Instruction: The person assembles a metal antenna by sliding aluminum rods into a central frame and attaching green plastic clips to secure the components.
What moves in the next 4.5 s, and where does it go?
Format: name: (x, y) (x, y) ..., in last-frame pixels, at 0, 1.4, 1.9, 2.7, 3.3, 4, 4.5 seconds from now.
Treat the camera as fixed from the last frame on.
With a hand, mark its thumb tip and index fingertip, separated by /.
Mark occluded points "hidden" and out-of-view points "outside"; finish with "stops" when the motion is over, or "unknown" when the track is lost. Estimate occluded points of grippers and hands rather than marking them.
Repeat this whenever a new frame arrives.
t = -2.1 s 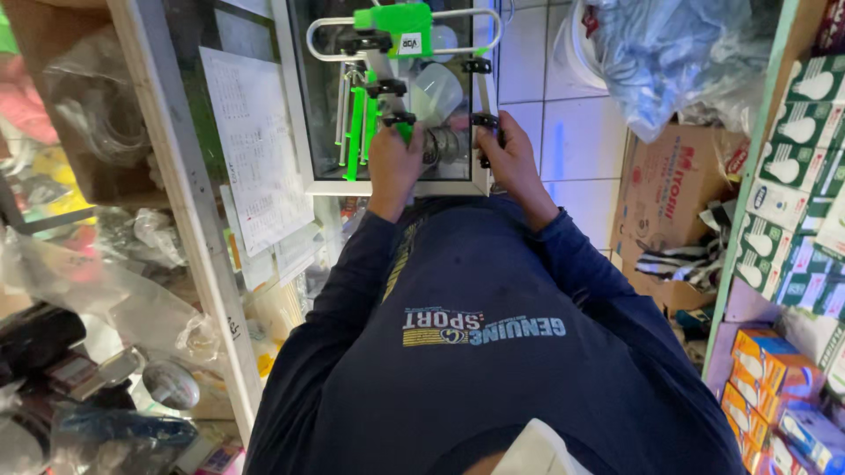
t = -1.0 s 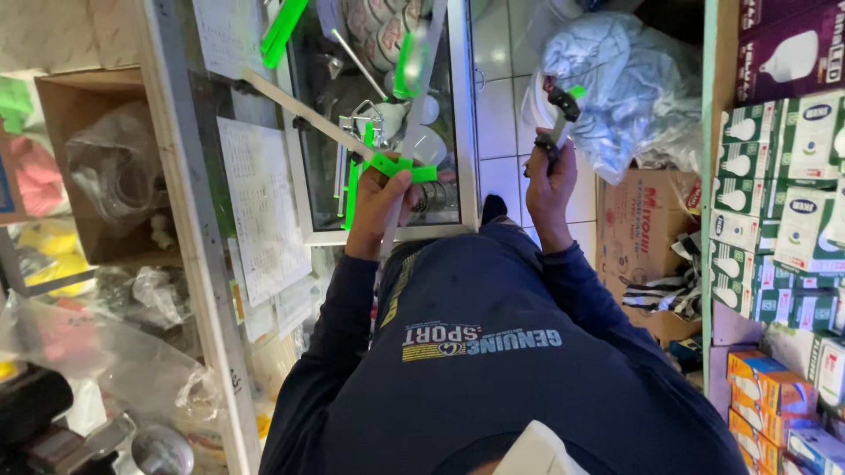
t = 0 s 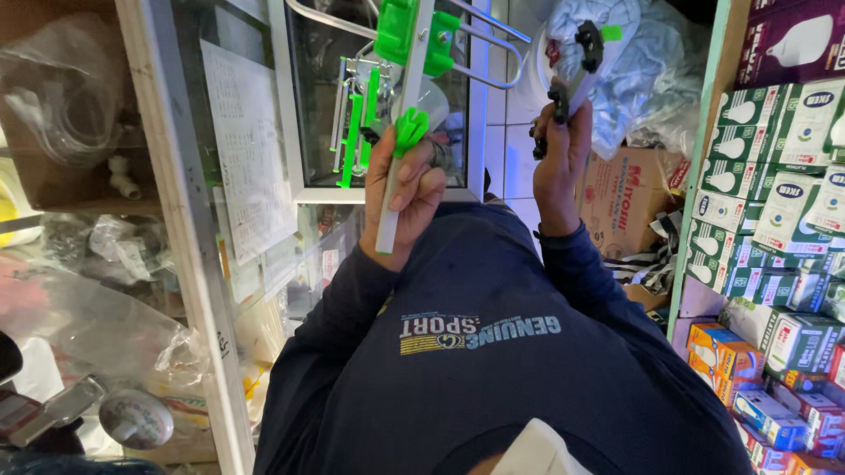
antenna frame with green plastic fittings: (419, 40) (414, 47) (411, 42) (435, 17) (442, 19) (361, 35) (345, 35)
aluminum bar with black clips: (577, 83) (556, 55) (566, 21) outside outside (477, 42) (470, 43)
left hand: (387, 127)/(420, 134) (381, 127)/(409, 128) (383, 124)/(417, 131) (388, 124)/(406, 136) (420, 147)/(420, 93) (377, 133)/(366, 107) (369, 132)/(360, 115)
right hand: (560, 118)/(555, 93) (576, 58)/(552, 35) (545, 56)/(546, 18) (505, 42)/(492, 11) (478, 61)/(489, 18) (422, 79)/(446, 31) (395, 83)/(428, 38)

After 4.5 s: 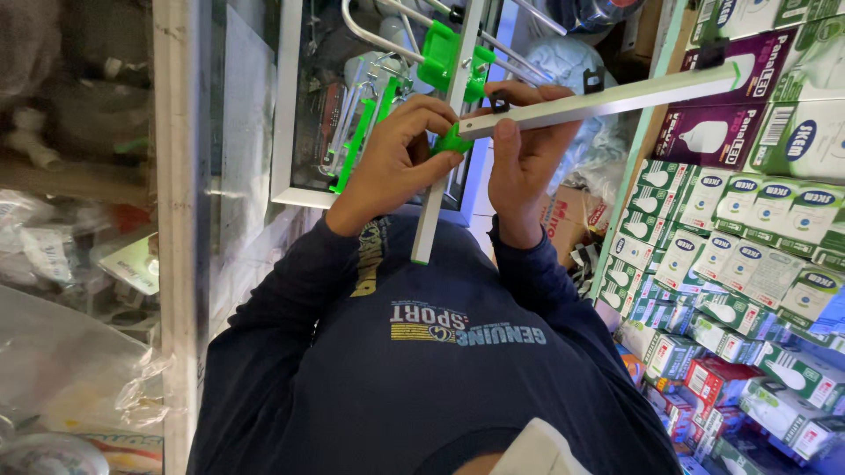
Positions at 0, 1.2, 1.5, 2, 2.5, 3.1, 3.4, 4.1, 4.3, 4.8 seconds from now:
antenna frame with green plastic fittings: (461, 63) (461, 65) (462, 66) (467, 66) (469, 67) (477, 70) (482, 70) (488, 73) stops
aluminum bar with black clips: (590, 104) (592, 93) (593, 78) (587, 61) (584, 58) (599, 67) (604, 71) (606, 74) (599, 73) (584, 73)
left hand: (458, 159)/(451, 141) (461, 157)/(451, 141) (461, 160)/(452, 143) (463, 163)/(454, 147) (464, 162)/(455, 146) (476, 163)/(467, 145) (484, 163)/(474, 146) (486, 165)/(479, 148) (486, 166)/(479, 147) (491, 165)/(479, 138)
right hand: (505, 121)/(544, 88) (498, 120)/(538, 85) (495, 119)/(535, 82) (494, 120)/(529, 79) (491, 124)/(528, 77) (485, 142)/(539, 79) (491, 144)/(546, 80) (495, 146)/(544, 84) (495, 146)/(540, 88) (494, 143)/(526, 96)

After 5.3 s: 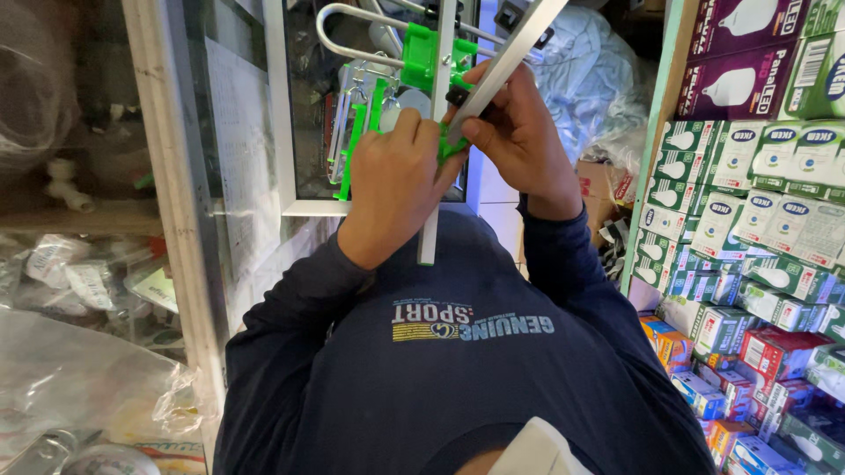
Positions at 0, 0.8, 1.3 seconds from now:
right hand: (464, 125)/(473, 79) (460, 130)/(469, 81) (458, 135)/(458, 94)

